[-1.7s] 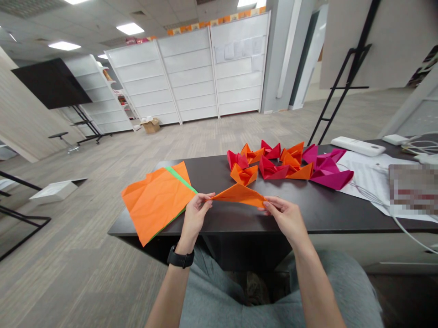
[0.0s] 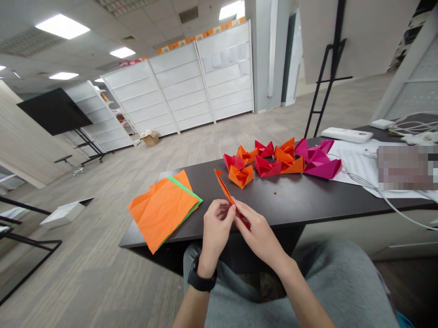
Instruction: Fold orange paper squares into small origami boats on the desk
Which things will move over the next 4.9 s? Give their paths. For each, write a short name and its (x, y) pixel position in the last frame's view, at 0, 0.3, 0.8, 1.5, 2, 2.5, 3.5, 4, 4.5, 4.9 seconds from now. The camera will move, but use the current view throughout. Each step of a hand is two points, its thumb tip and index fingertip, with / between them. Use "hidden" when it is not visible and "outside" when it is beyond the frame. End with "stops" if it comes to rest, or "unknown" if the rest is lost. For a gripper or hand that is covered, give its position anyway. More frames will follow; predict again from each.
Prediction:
orange origami paper boat: (229, 196) (234, 205) (239, 212) (243, 213) (238, 219) (237, 219) (234, 217) (236, 216) stops
left hand: (234, 208)/(233, 208) (232, 207)/(231, 207) (231, 208)/(236, 208) (223, 211)/(232, 204) (219, 221)/(236, 217) (228, 248)/(239, 228) (242, 271)/(246, 231) (242, 264)/(246, 227) (229, 215)/(228, 205) (228, 215)/(225, 204)
right hand: (236, 218)/(227, 199) (239, 212)/(228, 204) (246, 211)/(245, 203) (258, 205)/(248, 197) (261, 217)/(242, 211) (256, 224)/(237, 214) (243, 225)/(234, 211) (241, 221)/(235, 205) (247, 212)/(243, 199) (254, 213)/(250, 201)

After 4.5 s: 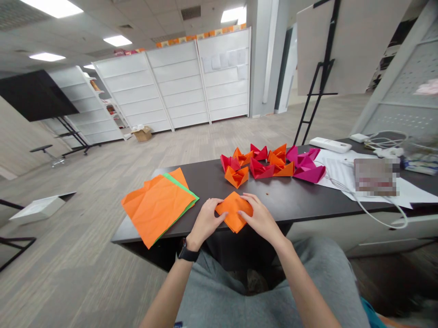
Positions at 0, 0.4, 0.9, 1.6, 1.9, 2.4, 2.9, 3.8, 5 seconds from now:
left hand: (225, 213)/(225, 203) (224, 212)/(222, 201) (230, 227)/(229, 213) (225, 218)/(228, 216) (222, 205)/(226, 203) (221, 209)/(231, 207) (225, 214)/(232, 209) (224, 216)/(232, 208) (224, 210)/(225, 200)
right hand: (242, 210)/(239, 197) (249, 211)/(246, 200) (242, 227)/(238, 217) (242, 224)/(238, 218) (245, 206)/(240, 207) (246, 206)/(240, 202) (242, 212)/(235, 209) (244, 208)/(237, 206) (253, 210)/(250, 203)

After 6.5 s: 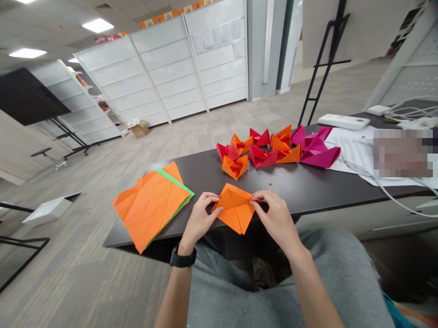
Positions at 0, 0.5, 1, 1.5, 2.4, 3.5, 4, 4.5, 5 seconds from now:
orange origami paper boat: (235, 208) (237, 206) (233, 206) (228, 209) (221, 196) (225, 211) (221, 207) (221, 203) (220, 207)
left hand: (221, 207)/(221, 203) (219, 205)/(216, 198) (217, 203)/(217, 193) (213, 202)/(217, 198) (205, 199)/(203, 192) (214, 226)/(222, 218) (209, 210)/(215, 208) (219, 229)/(224, 211) (201, 233)/(206, 216)
right hand: (255, 201)/(254, 202) (253, 201)/(254, 195) (251, 199)/(252, 197) (249, 202)/(250, 205) (232, 220)/(231, 200) (242, 224)/(235, 222) (233, 201)/(230, 200) (229, 223)/(221, 209) (241, 222)/(233, 210)

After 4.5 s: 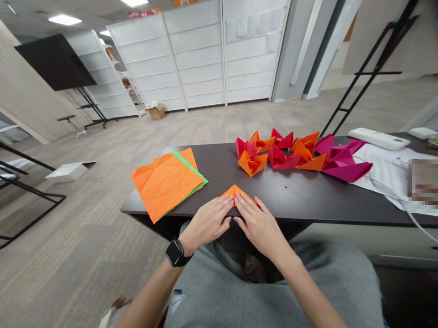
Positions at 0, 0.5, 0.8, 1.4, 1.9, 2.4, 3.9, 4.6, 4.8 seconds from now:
orange origami paper boat: (235, 195) (233, 198) (232, 200) (242, 185) (243, 189) (237, 196) (239, 200) (252, 186) (251, 186)
left hand: (229, 218)/(237, 203) (211, 218)/(219, 204) (221, 211)/(224, 206) (244, 185)/(233, 177) (229, 186)/(234, 181) (221, 196)/(235, 192) (228, 205)/(234, 195) (241, 181)/(241, 174) (242, 177)/(240, 172)
right hand: (241, 214)/(234, 200) (252, 216)/(246, 203) (242, 205)/(236, 206) (249, 188)/(242, 188) (260, 187)/(255, 177) (255, 197)/(238, 190) (253, 206)/(248, 207) (262, 179)/(254, 182) (264, 181)/(259, 184)

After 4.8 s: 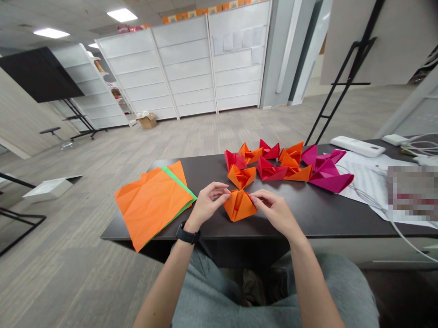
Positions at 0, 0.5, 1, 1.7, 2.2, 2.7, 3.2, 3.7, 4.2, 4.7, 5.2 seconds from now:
left hand: (230, 196)/(228, 189) (228, 194)/(223, 187) (225, 191)/(215, 188) (221, 193)/(217, 190) (220, 193)/(219, 186) (220, 195)/(222, 188) (222, 197)/(227, 185) (220, 196)/(222, 186) (220, 196)/(221, 191) stops
right hand: (252, 199)/(247, 201) (254, 198)/(250, 201) (258, 195)/(253, 196) (262, 193)/(262, 194) (262, 193)/(263, 194) (263, 196)/(265, 194) (260, 196)/(255, 186) (258, 192)/(254, 192) (261, 194)/(259, 194) (261, 197)/(258, 196) (258, 195)/(254, 195)

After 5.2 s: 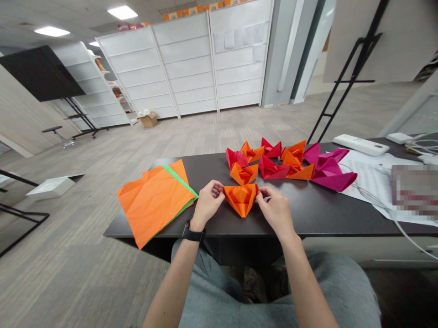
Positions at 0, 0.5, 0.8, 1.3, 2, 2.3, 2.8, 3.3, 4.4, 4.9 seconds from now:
left hand: (222, 194)/(223, 190) (220, 195)/(220, 191) (220, 195)/(220, 191) (222, 194)/(225, 190) (223, 192)/(227, 189) (226, 191)/(229, 187) (233, 199)/(239, 190) (232, 196)/(238, 194) (228, 197)/(232, 197) (227, 197)/(232, 198)
right hand: (260, 193)/(256, 194) (260, 198)/(260, 201) (261, 199)/(260, 201) (260, 198)/(257, 196) (257, 193)/(253, 192) (259, 194)/(254, 193) (257, 195)/(253, 186) (251, 195)/(245, 187) (248, 196)/(245, 193) (247, 196)/(246, 200)

